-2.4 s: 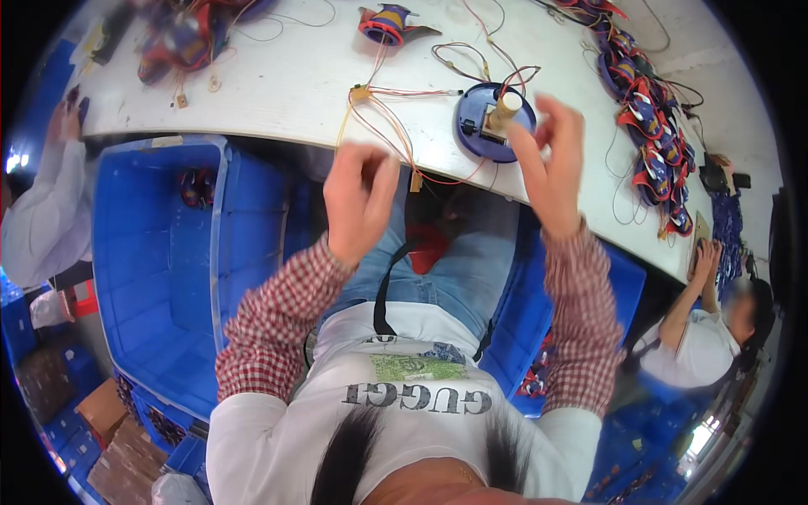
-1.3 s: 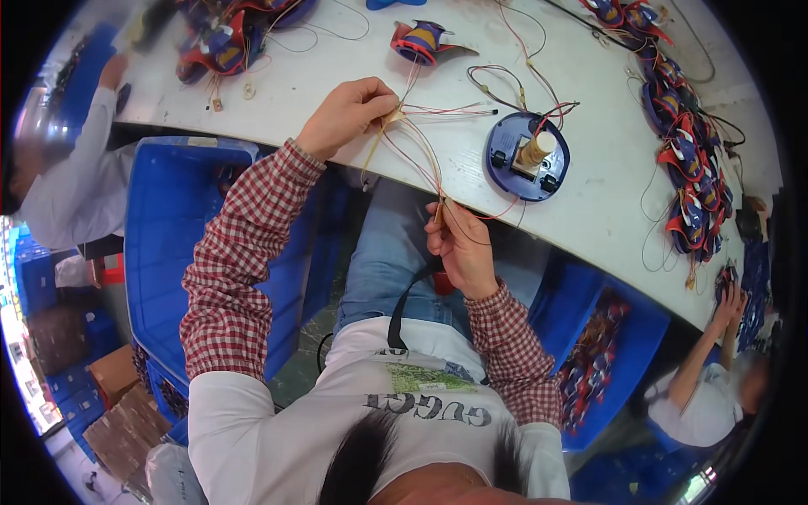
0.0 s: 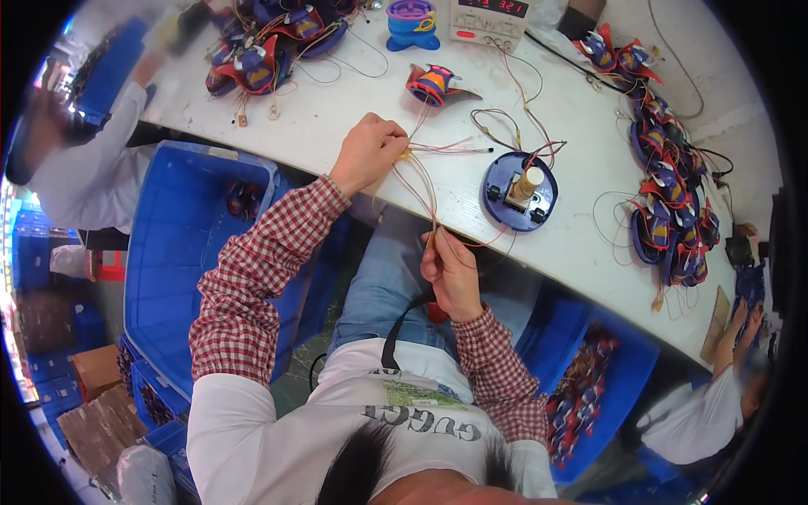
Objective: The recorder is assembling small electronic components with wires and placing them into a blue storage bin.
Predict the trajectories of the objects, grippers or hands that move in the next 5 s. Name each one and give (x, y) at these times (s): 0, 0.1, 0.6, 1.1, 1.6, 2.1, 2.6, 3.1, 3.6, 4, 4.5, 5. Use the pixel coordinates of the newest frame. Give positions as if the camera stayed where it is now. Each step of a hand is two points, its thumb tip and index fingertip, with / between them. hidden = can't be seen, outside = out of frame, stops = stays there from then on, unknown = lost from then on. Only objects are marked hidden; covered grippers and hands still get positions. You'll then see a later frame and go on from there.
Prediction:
purple toy head with red collar: (433, 85) (433, 85) (437, 81) (409, 99) stops
tan test plug with wires: (525, 187) (525, 187) (525, 187) (525, 187) (525, 187) (525, 187) (525, 187) (525, 187) (525, 187) (525, 187) (523, 185) (554, 182)
small wired circuit board: (432, 239) (434, 238) (433, 241) (424, 242) (418, 251) (410, 252) (414, 252) (416, 252) (414, 252) (416, 255) hidden hidden
left hand: (403, 139)/(400, 137) (405, 134)/(396, 128) (453, 91)/(414, 58) (411, 117)/(374, 76) (398, 259)/(400, 257) (409, 251)/(410, 263) (411, 252)/(411, 264) (413, 251)/(412, 262) (412, 252)/(411, 263) (415, 254)/(413, 262) (513, 231)/(507, 156) (516, 223)/(512, 149)
right hand: (440, 235)/(425, 235) (441, 235)/(426, 235) (443, 238)/(427, 238) (437, 239)/(420, 239) (433, 244)/(418, 244) (425, 260)/(425, 248) (422, 265)/(423, 258) (424, 265)/(426, 259) (423, 266)/(424, 260) (422, 267)/(424, 261) (533, 206)/(552, 180) (560, 181)/(566, 173)

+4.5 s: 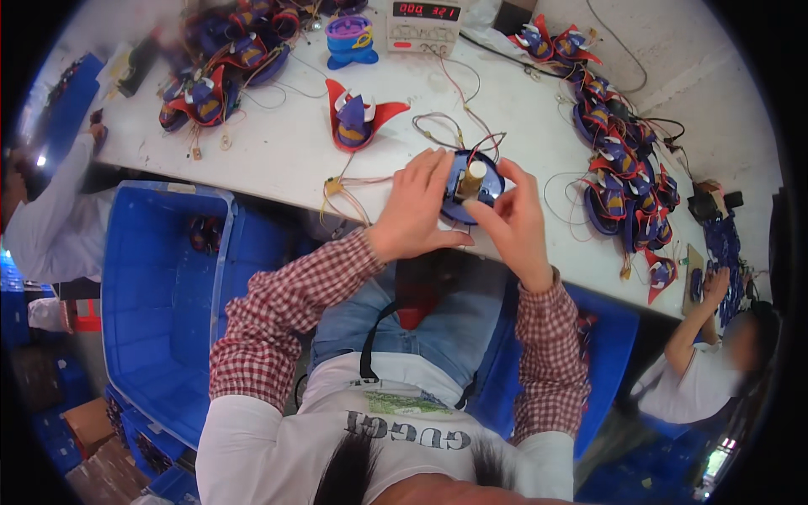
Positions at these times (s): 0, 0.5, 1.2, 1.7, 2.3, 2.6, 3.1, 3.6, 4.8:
purple toy head with red collar: (352, 122) (352, 122) (362, 116) (364, 116) (462, 159) (485, 163) (124, 245) (175, 256) hidden
round blue toy base: (470, 188) (469, 184) (467, 183) (467, 183) (471, 201) (481, 200) (153, 250) (184, 264) hidden
tan test plug with wires: (471, 182) (502, 175) (534, 167) stops
small wired circuit board: hidden hidden (377, 260) (402, 252) (428, 244) (309, 269) (163, 301) (210, 277) hidden
left hand: (468, 228)/(453, 156) (471, 220)/(457, 149) (374, 133)/(346, 99) (372, 125)/(364, 106) (464, 181)/(456, 140) (480, 194)/(459, 142) (134, 251)/(123, 236) (182, 257)/(174, 258) (149, 233)/(138, 232)
right hand: (483, 201)/(499, 173) (507, 172)/(512, 164) (361, 205)/(347, 187) (373, 187)/(370, 178) (500, 178)/(508, 173) (515, 172)/(522, 149) (259, 249)/(245, 217) (239, 300)/(239, 265) (238, 300)/(237, 267)

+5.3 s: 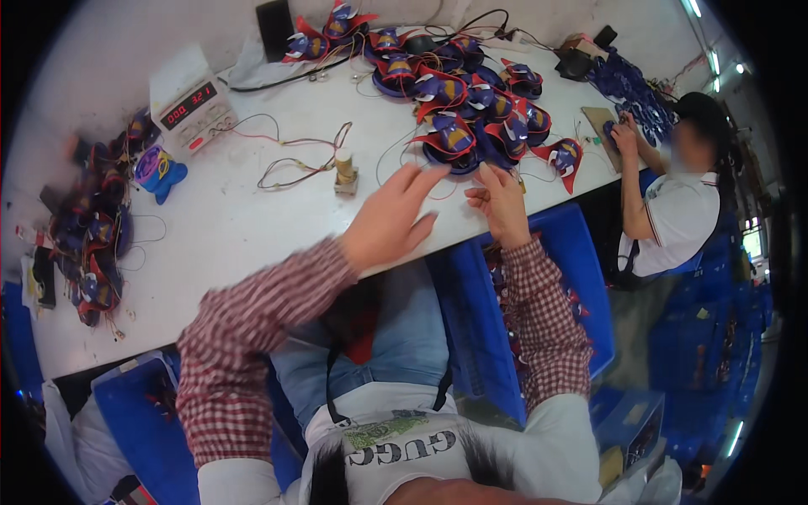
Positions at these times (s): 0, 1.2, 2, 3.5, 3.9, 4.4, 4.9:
purple toy head with red collar: (449, 136) (424, 199) (152, 339) (167, 259) stops
round blue toy base: (451, 159) (453, 231) (387, 240) (314, 232) (319, 229) (327, 232) (307, 242)
tan test plug with wires: (345, 175) (345, 175) (345, 175) (309, 220) (311, 228) (318, 225) (308, 235)
left hand: (429, 218)/(447, 173) (439, 214)/(417, 174) (191, 371)/(144, 302) (287, 227)/(273, 216) (287, 228)/(284, 216) (295, 227)/(284, 216) (250, 357)/(226, 347)
right hand: (485, 166)/(479, 171) (485, 232)/(487, 235) (427, 235)/(427, 240) (309, 228)/(308, 212) (314, 237)/(309, 225) (315, 237)/(315, 222) (300, 364)/(287, 341)

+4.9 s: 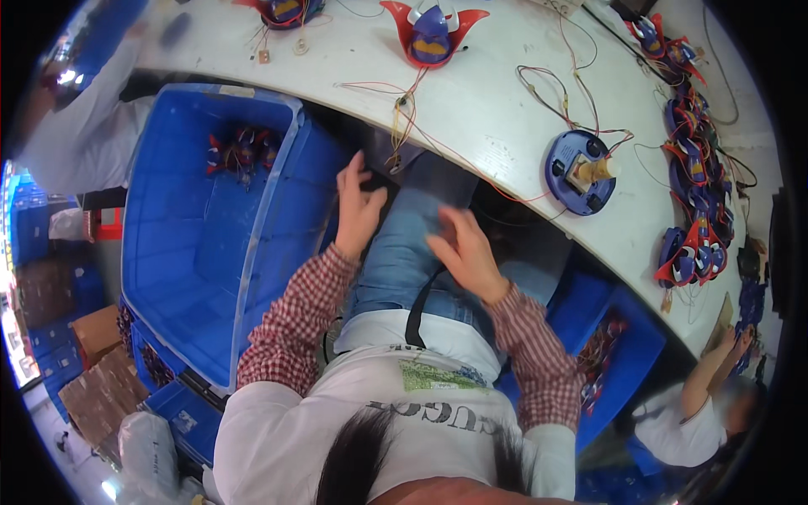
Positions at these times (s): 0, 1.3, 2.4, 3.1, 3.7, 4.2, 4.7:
small wired circuit board: (393, 162) (402, 197) hidden (406, 183) (402, 182) (399, 186) (408, 178)
left hand: (381, 190)/(365, 160) (395, 185)/(396, 181) (402, 104)/(388, 99) (384, 161)/(377, 148) (394, 184)/(398, 193) (393, 189)/(395, 200) (403, 185)/(396, 200)
right hand: (433, 242)/(441, 212) (412, 197)/(411, 202) unknown

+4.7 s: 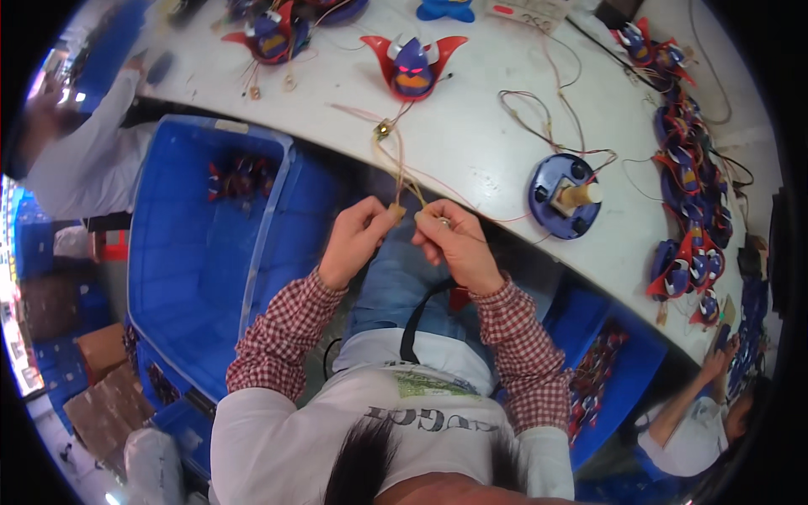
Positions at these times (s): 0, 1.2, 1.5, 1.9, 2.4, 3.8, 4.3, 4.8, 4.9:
purple toy head with red collar: (412, 69) (412, 69) (412, 69) (412, 69) (412, 69) (419, 69) (531, 139) (578, 177) (550, 148)
round blue toy base: (564, 197) (564, 197) (564, 197) (564, 197) (563, 197) (562, 193) (562, 193) (559, 212) (541, 204)
tan test plug with wires: (574, 196) (574, 196) (574, 196) (574, 196) (572, 195) (627, 197) stops
small wired circuit board: (396, 211) (395, 216) (396, 217) (394, 214) hidden (393, 214) (511, 240) (533, 250) (516, 255)
left hand: (392, 217)/(386, 232) (390, 215)/(388, 229) (389, 214)/(388, 228) (387, 214)/(375, 207) (545, 233)/(561, 151) (425, 83)/(405, 68) (524, 150)/(529, 120) (561, 206)/(546, 166) (539, 190)/(537, 151)
right hand: (420, 221)/(416, 225) (406, 226)/(407, 218) (405, 228)/(405, 221) (403, 233)/(416, 211) (565, 205)/(588, 183) (395, 143)/(392, 130) (566, 185)/(568, 182) (603, 186)/(607, 167) (592, 162)/(591, 141)

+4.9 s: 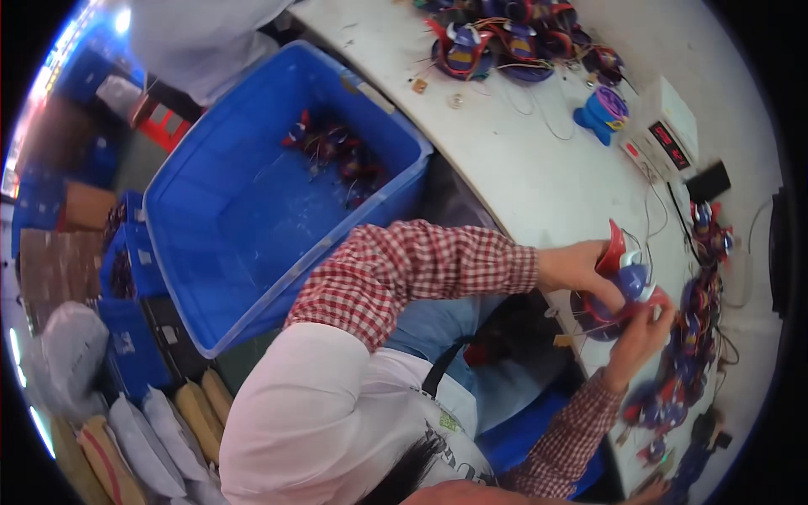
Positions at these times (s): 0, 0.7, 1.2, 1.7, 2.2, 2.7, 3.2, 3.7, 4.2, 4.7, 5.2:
purple toy head with red collar: (630, 276) (320, 205) (377, 211) hidden hidden hidden hidden hidden hidden hidden hidden
round blue toy base: (602, 312) (323, 225) hidden hidden hidden hidden hidden hidden hidden hidden hidden
purple toy head with red collar: (650, 408) (650, 408) (650, 408) (650, 408) (650, 408) (627, 394) (630, 386) (577, 342) (567, 198) (575, 179) (583, 190)
round blue toy base: hidden hidden hidden hidden (648, 398) (640, 405) (628, 400) (631, 406) (601, 308) stops
small wired circuit board: (563, 341) (301, 245) hidden hidden hidden hidden hidden hidden hidden hidden hidden
left hand: (613, 302)/(618, 273) (320, 211)/(326, 201) (364, 232)/(369, 211) (320, 168)/(317, 158) (630, 404)/(633, 382) (625, 396)/(625, 365) (620, 396)/(632, 358) (557, 348)/(606, 292) (561, 202)/(582, 168) (573, 189)/(606, 159) (608, 287)/(616, 267)
right hand: (644, 298)/(650, 283) (492, 234)/(492, 228) (490, 288)/(490, 283) (586, 347)/(595, 338) (652, 434)/(654, 427) (637, 413)/(633, 407) (637, 404)/(637, 401) (651, 408)/(644, 402) (624, 317)/(615, 323) (648, 329)/(660, 336) (634, 320)/(639, 315)

